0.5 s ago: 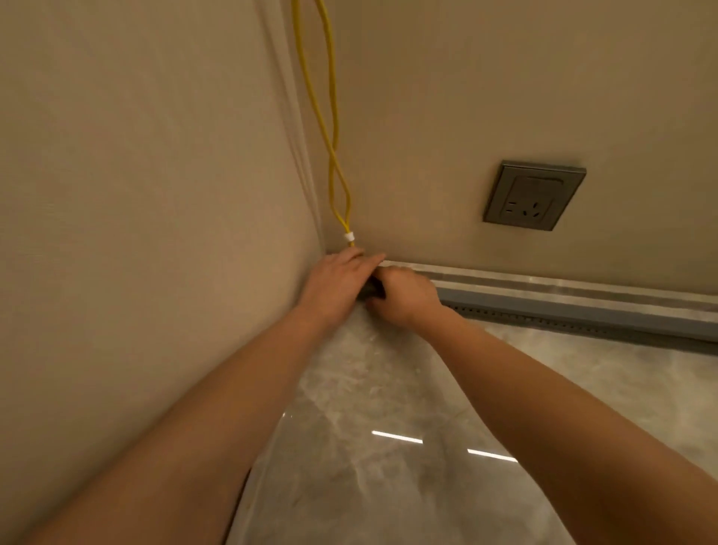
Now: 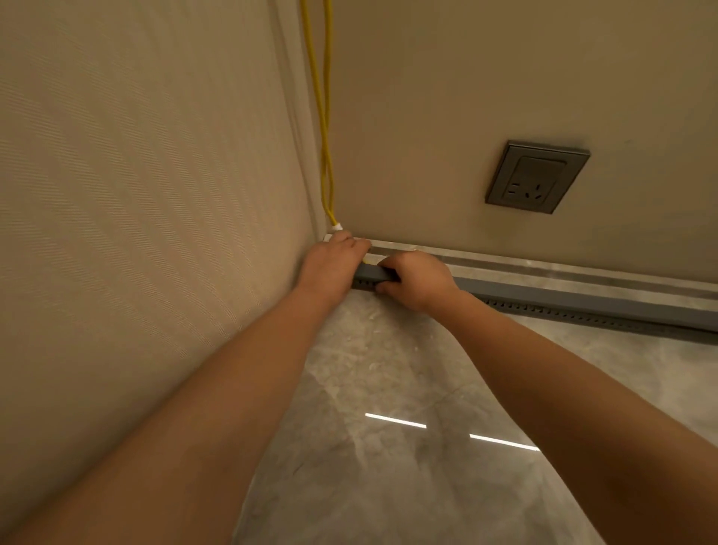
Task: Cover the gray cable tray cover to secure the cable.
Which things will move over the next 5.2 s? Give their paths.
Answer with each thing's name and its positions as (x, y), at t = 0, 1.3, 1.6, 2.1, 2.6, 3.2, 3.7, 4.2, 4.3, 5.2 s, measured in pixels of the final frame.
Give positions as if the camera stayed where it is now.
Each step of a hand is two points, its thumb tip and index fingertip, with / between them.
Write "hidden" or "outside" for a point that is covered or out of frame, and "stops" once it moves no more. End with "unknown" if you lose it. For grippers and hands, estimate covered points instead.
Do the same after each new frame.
long gray cable tray cover: (583, 303) (585, 305) (584, 305) (590, 305) (591, 304) (589, 299) (592, 296) (586, 296) (591, 298) (680, 326)
gray slotted cable tray base: (583, 319) (585, 322) (584, 322) (591, 324) (592, 321) (590, 315) (592, 311) (587, 310) (591, 312) (676, 341)
left hand: (354, 262)/(366, 243) (361, 278)/(358, 266) (360, 277)/(355, 271) (370, 276)/(368, 272) (371, 271)/(371, 264) (376, 282)/(372, 266) (376, 275)/(370, 264) (376, 273)/(371, 264) (376, 275)/(371, 263) (478, 315)/(472, 296)
right hand: (378, 283)/(382, 276) (383, 278)/(396, 278) (383, 282)/(397, 277) (388, 280)/(398, 280) (391, 275)/(396, 284) (391, 268)/(390, 273) (392, 273)/(399, 275) (393, 272)/(401, 276) (394, 274)/(399, 276) (553, 330)/(539, 311)

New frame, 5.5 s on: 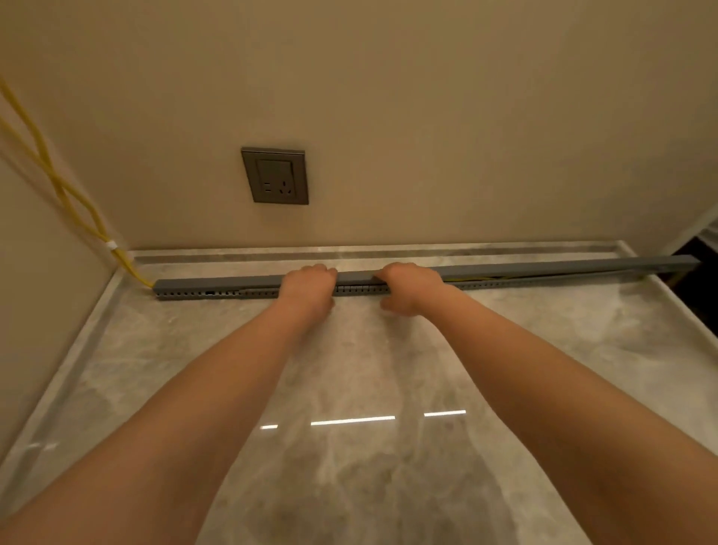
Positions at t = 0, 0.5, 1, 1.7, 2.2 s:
long gray cable tray cover: (421, 274) (434, 274) (436, 264) (418, 253) (419, 252)
gray slotted cable tray base: (421, 287) (435, 287) (436, 276) (419, 264) (420, 264)
left hand: (327, 292)/(330, 276) (416, 281)/(414, 270) (411, 271)/(406, 265) (392, 265)/(386, 244) (398, 269)/(392, 247)
right hand: (384, 295)/(376, 283) (498, 275)/(484, 272) (492, 261)/(475, 252) (467, 244)/(452, 241) (462, 260)/(452, 247)

